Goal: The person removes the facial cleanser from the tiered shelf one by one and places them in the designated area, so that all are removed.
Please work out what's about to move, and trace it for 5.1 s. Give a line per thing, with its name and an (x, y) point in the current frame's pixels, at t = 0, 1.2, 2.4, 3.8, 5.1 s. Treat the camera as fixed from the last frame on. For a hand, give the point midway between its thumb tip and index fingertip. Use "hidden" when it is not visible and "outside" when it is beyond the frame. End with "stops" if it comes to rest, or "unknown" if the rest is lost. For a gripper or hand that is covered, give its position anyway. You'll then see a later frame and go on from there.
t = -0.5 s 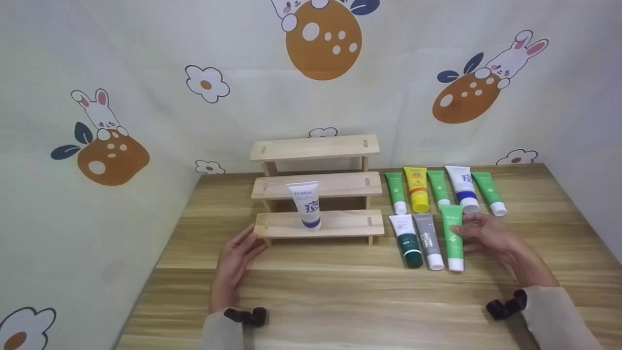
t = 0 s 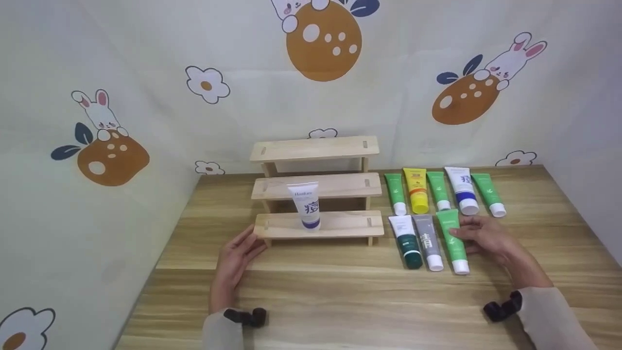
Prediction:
right hand: (446, 230) (451, 228) (399, 218) (317, 198) (309, 204)

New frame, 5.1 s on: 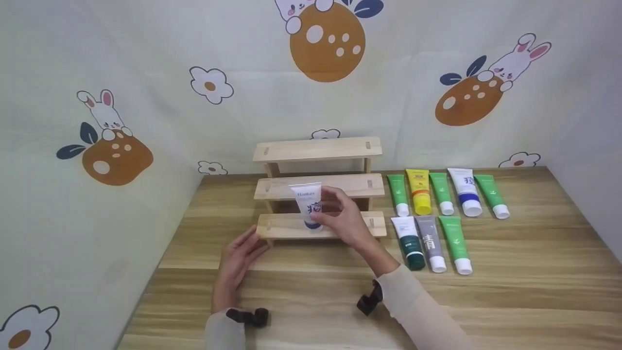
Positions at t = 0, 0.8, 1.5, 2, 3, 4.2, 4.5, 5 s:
white cleanser tube with blue band: (310, 207) (309, 208) (316, 210) (346, 198) (398, 214) (485, 237) (484, 240) (484, 245)
right hand: (311, 205) (307, 207) (316, 208) (346, 194) (399, 209) (482, 229) (479, 233) (491, 238)

